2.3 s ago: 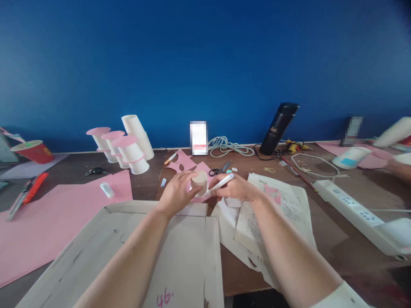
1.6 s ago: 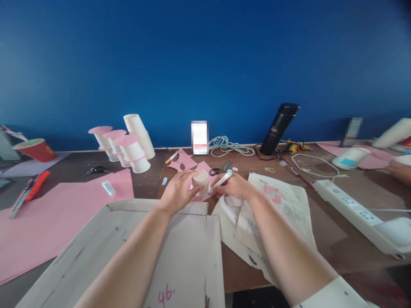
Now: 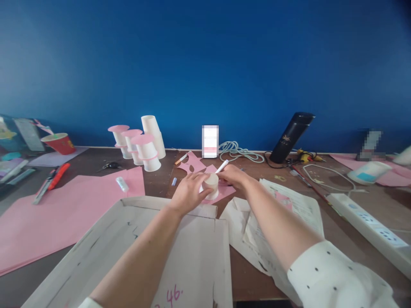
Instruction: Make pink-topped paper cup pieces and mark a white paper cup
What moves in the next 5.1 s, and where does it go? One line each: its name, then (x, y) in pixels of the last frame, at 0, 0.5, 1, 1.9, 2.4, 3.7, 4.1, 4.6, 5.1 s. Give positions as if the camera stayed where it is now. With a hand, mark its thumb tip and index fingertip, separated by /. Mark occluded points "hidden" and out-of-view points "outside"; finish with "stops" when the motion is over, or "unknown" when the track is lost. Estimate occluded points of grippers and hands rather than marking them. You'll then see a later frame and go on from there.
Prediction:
white marker pen: (220, 169) (212, 168) (205, 165) (236, 168) (212, 204) (219, 200) (226, 198) (233, 194) (237, 172)
left hand: (211, 189)/(212, 177) (211, 189)/(212, 177) (211, 189)/(212, 177) (210, 185)/(211, 177) (202, 178)/(212, 177) (202, 179)/(212, 177) (203, 179)/(213, 177) (204, 179)/(212, 177) (214, 189)/(211, 177)
right hand: (213, 178)/(217, 177) (207, 176)/(212, 175) (201, 176)/(204, 175) (225, 169)/(222, 168) (205, 204)/(200, 198) (213, 201)/(207, 201) (219, 202)/(215, 201) (229, 197)/(225, 195) (231, 169)/(228, 163)

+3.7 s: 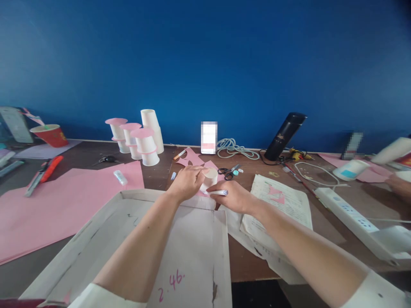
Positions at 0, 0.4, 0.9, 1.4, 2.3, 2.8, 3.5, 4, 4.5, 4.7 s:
white paper cup: (210, 179) (209, 180) (209, 180) (211, 180) (174, 161) (172, 159) (174, 161) (176, 151) (199, 160) (205, 163)
white marker pen: (218, 192) (225, 190) (232, 187) (236, 166) (236, 174) (236, 173) (237, 173) (234, 175) stops
left hand: (202, 172)/(212, 171) (203, 172)/(212, 171) (204, 172)/(211, 172) (214, 182)/(211, 171) (177, 161)/(162, 149) (175, 159)/(161, 149) (180, 164)/(161, 150) (182, 155)/(163, 141) (195, 157)/(197, 157) (201, 160)/(204, 160)
right hand: (213, 194)/(206, 194) (219, 194)/(214, 194) (227, 189)/(224, 188) (230, 163)/(227, 158) (229, 172)/(227, 164) (231, 171)/(228, 164) (232, 170)/(229, 164) (229, 173)/(226, 165) stops

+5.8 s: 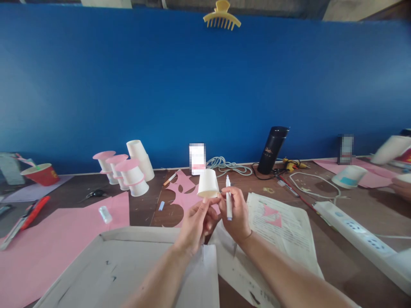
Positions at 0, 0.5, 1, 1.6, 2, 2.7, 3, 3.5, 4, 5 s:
white paper cup: (208, 185) (191, 188) (192, 188) (210, 191) (216, 193) (196, 187) (197, 189) stops
white marker pen: (229, 198) (220, 204) (221, 207) (233, 197) (236, 193) (233, 196) (225, 204) stops
left hand: (207, 198)/(218, 202) (188, 193)/(191, 194) (198, 197)/(200, 202) (207, 209)/(213, 204) (209, 201)/(213, 202) (201, 197)/(202, 197) (199, 196)/(200, 197) (201, 196)/(203, 196) stops
right hand: (222, 197)/(223, 192) (215, 203)/(212, 196) (214, 207)/(208, 194) (225, 189)/(222, 187) (228, 188)/(226, 182) (225, 193)/(224, 184) (217, 203)/(213, 192) (214, 205)/(208, 195) stops

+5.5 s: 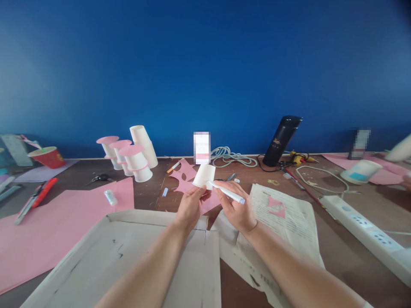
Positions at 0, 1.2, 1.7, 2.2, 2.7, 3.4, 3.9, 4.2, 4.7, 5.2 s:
right hand: (220, 192)/(214, 183) (218, 191)/(212, 183) (218, 192)/(212, 184) (218, 191)/(213, 183) (217, 192)/(212, 186) (216, 193)/(211, 186) (214, 196)/(209, 189) (221, 191)/(217, 182) stops

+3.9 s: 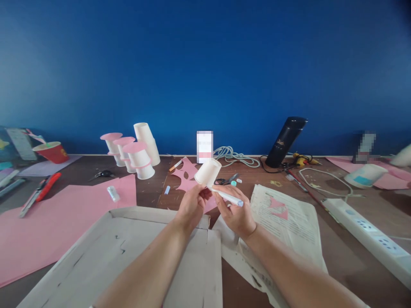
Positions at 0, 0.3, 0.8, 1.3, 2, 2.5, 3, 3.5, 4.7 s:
white marker pen: (227, 197) (236, 193) (234, 192) stops
right hand: (217, 195)/(212, 188) (224, 190)/(220, 181) (223, 190)/(219, 182) stops

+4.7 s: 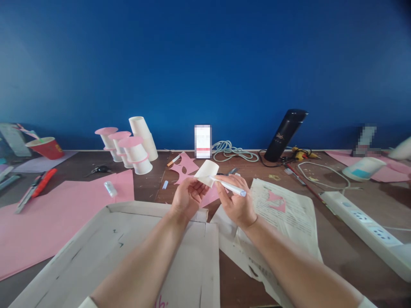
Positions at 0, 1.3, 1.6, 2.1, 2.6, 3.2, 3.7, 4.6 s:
white paper cup: (207, 172) (204, 172) (203, 171) (220, 174) (207, 172) stops
white marker pen: (230, 187) (230, 186) (238, 179) (240, 178) (240, 177) (231, 187) stops
left hand: (198, 179)/(197, 179) (194, 178)/(192, 178) (194, 177)/(190, 180) (212, 184)/(213, 179) (208, 181)/(206, 180) stops
right hand: (219, 185)/(215, 178) (220, 185)/(216, 179) (228, 176)/(225, 170) (228, 170)/(224, 167) (230, 176)/(229, 163) (220, 184)/(215, 178) (219, 184)/(214, 178) (217, 186)/(213, 183)

